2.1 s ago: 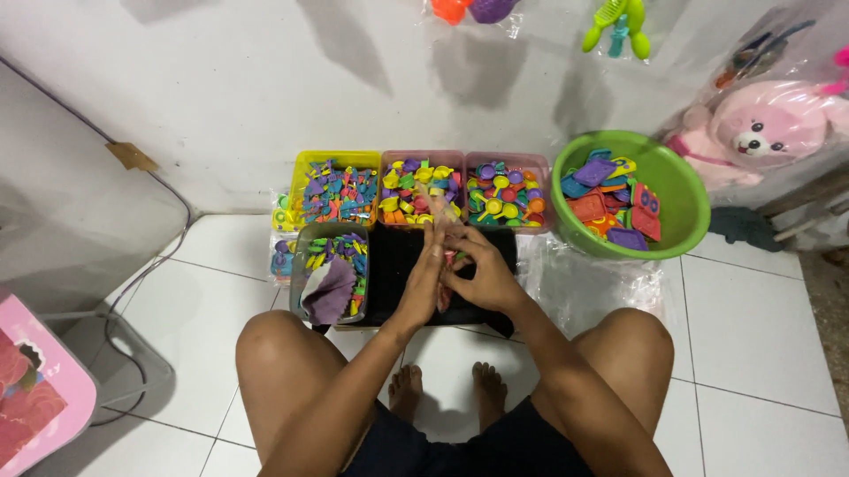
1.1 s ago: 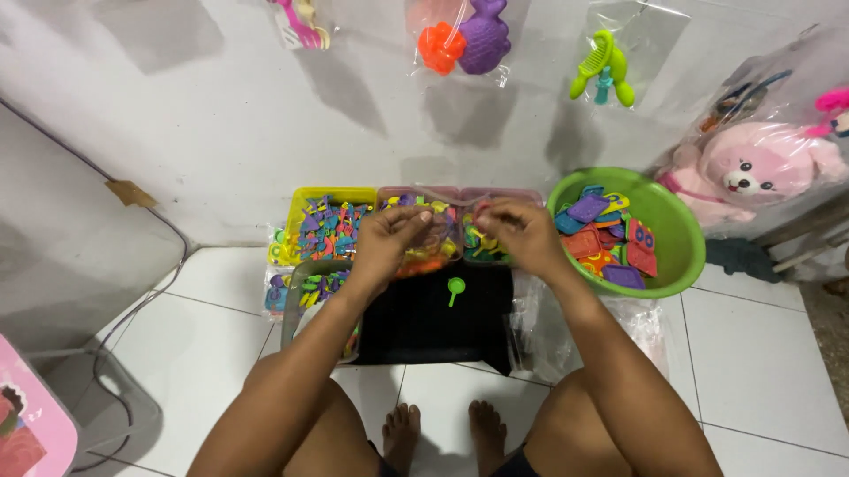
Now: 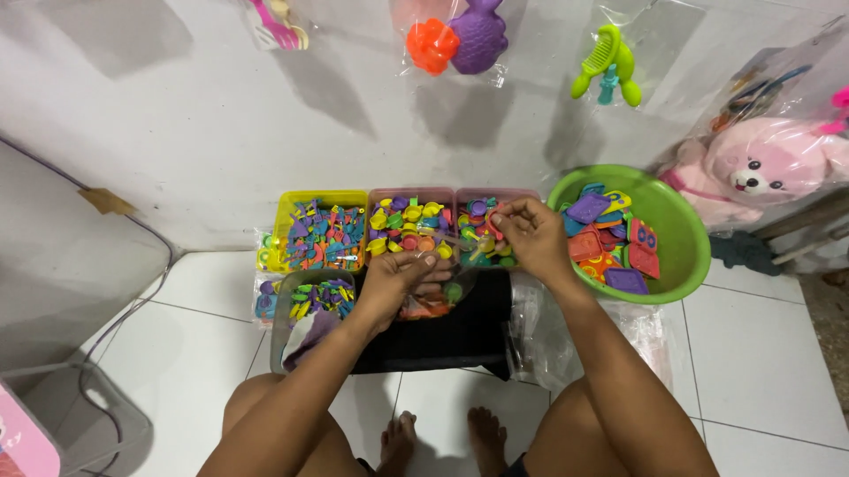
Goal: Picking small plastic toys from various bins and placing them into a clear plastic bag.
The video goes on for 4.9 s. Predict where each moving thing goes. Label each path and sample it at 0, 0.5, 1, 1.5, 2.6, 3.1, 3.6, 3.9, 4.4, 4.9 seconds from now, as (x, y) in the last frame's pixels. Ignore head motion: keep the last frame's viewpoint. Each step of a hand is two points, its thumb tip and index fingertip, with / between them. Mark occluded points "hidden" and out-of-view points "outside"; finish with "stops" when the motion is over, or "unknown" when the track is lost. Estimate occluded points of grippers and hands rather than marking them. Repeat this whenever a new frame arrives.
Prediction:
clear plastic bag: (444, 265) (447, 277) (445, 280) (441, 275) (437, 276) (441, 273) (457, 269) (456, 267) (449, 251) (448, 245)
orange toy stove: (424, 310) (429, 313) (434, 312) (431, 297) (431, 301) (447, 302) (454, 302) (451, 298) (445, 277) (448, 286)
small pink toy pot: (497, 223) (475, 234) (471, 262) (465, 263) (459, 265) (464, 269) (469, 269) (449, 288) (438, 264) (438, 269)
left hand: (433, 261)/(438, 258) (443, 268)/(447, 266) (448, 268)/(452, 264) (442, 268)/(445, 258) (435, 263)/(440, 255) (455, 288)/(440, 244) (452, 312)/(456, 291) (452, 306)/(447, 287) (447, 288)/(437, 254) (443, 295)/(441, 262)
right hand: (497, 218)/(500, 211) (467, 266)/(475, 232) (472, 256)/(478, 237) (469, 254)/(471, 248) (461, 265)/(465, 256) (465, 259)/(474, 259) (478, 248)/(483, 250) (479, 247)/(483, 231) (462, 270)/(462, 258) (450, 270)/(453, 258)

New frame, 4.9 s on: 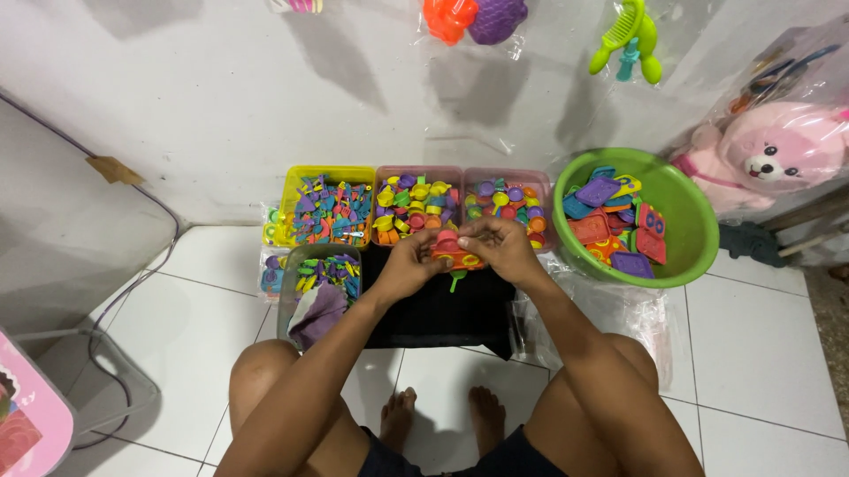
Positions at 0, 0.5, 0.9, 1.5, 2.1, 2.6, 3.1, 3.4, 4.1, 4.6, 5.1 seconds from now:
clear plastic bag: (458, 219) (440, 223) (412, 208) (415, 226) (466, 250) (475, 255) (472, 255) (470, 254) (450, 237) (442, 238) (455, 234)
orange toy stove: (456, 260) (446, 266) (416, 248) (410, 266) (450, 294) (455, 297) (456, 294) (454, 293) (445, 278) (436, 277) (450, 268)
small pink toy pot: (447, 242) (435, 251) (405, 241) (404, 258) (446, 284) (451, 288) (452, 286) (451, 285) (440, 268) (432, 268) (441, 251)
small green toy pan: (456, 276) (456, 276) (454, 270) (471, 227) (517, 187) (513, 207) (498, 230) (485, 234) (464, 249) (454, 259) (463, 250)
left hand: (451, 268)/(450, 235) (429, 226)/(438, 217) (402, 214)/(406, 206) (404, 232)/(405, 229) (453, 264)/(453, 263) (457, 261)/(463, 267) (459, 259)/(464, 264) (456, 258)/(462, 262) (441, 236)/(450, 242) (433, 235)/(443, 238) (459, 280)/(437, 221)
right hand: (459, 244)/(462, 232) (449, 247)/(456, 229) (459, 273)/(461, 267) (477, 237)/(475, 224) (513, 199)/(518, 177) (511, 212)/(515, 207) (508, 219)/(507, 211) (502, 224)/(502, 212) (468, 260)/(468, 237) (460, 244)/(458, 237) (466, 233)/(467, 231)

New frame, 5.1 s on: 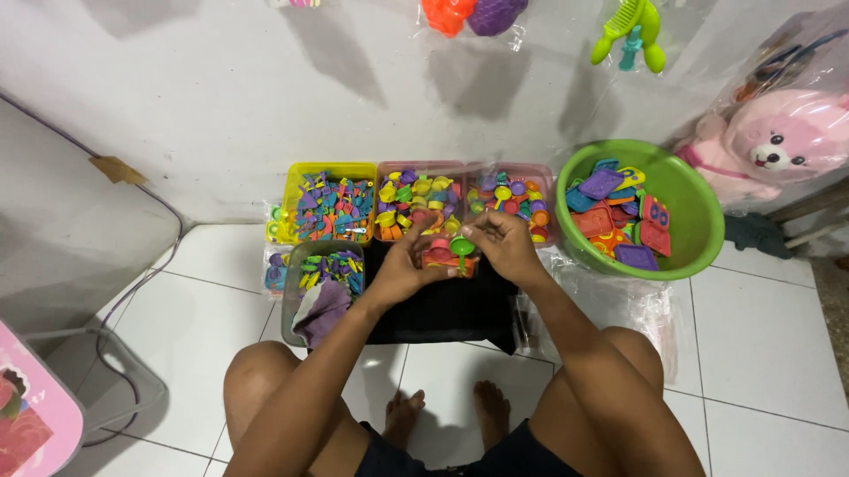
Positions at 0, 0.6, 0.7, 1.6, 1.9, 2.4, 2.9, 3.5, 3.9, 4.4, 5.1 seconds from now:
clear plastic bag: (452, 232) (459, 225) (461, 228) (459, 222) (452, 220) (442, 207) (442, 208) (444, 229) (445, 230) (444, 237) (466, 254)
orange toy stove: (448, 266) (459, 267) (459, 268) (452, 263) (451, 265) (441, 256) (441, 252) (443, 249) (443, 246) (440, 248) (470, 272)
small pink toy pot: (439, 249) (447, 251) (448, 252) (448, 251) (443, 250) (436, 242) (436, 240) (437, 236) (438, 237) (434, 236) (457, 250)
small green toy pan: (462, 248) (468, 249) (470, 249) (468, 249) (466, 250) (462, 243) (460, 242) (463, 239) (463, 239) (459, 241) (481, 249)
left hand: (457, 278)/(435, 218) (453, 270)/(449, 247) (454, 269)/(451, 244) (442, 244)/(446, 233) (434, 233)/(440, 228) (427, 232)/(431, 228) (424, 227)/(424, 221) (420, 227)/(413, 209) (425, 231)/(420, 216) (418, 228)/(419, 218) (453, 267)/(451, 235)
right hand: (464, 231)/(465, 229) (466, 236)/(468, 226) (466, 234)/(468, 224) (461, 238)/(466, 220) (464, 234)/(466, 224) (467, 225)/(469, 218) (469, 222)/(474, 213) (474, 219)/(479, 209) (473, 222)/(478, 207) (474, 222)/(475, 215) (487, 219)/(488, 213)

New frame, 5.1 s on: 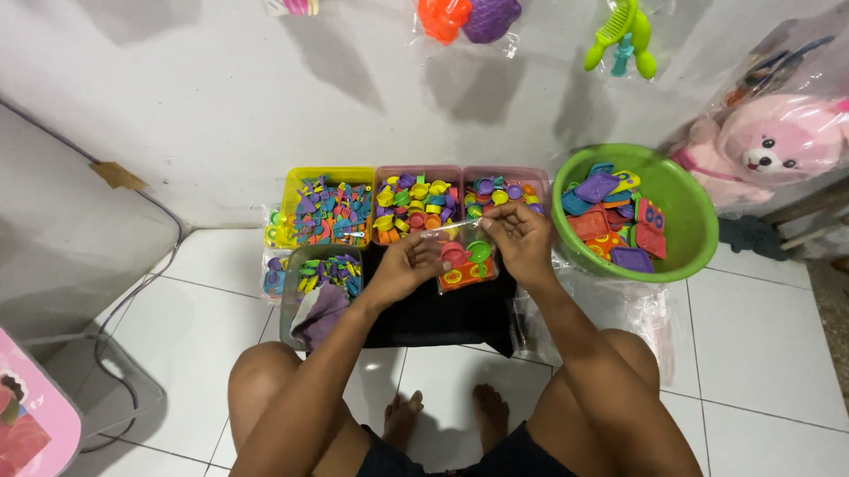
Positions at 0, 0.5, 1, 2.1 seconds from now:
clear plastic bag: (463, 257) (439, 237) (443, 226) (449, 226)
orange toy stove: (467, 274) (438, 255) (442, 244) (449, 245)
small pink toy pot: (454, 253) (432, 227) (436, 212) (438, 218)
small green toy pan: (478, 252) (457, 230) (460, 213) (464, 217)
left hand: (450, 270)/(448, 237) (430, 234)/(424, 218) (436, 250)/(420, 222) (443, 247)/(431, 224)
right hand: (484, 222)/(485, 216) (450, 268)/(454, 222) (457, 248)/(459, 225) (455, 255)/(460, 231)

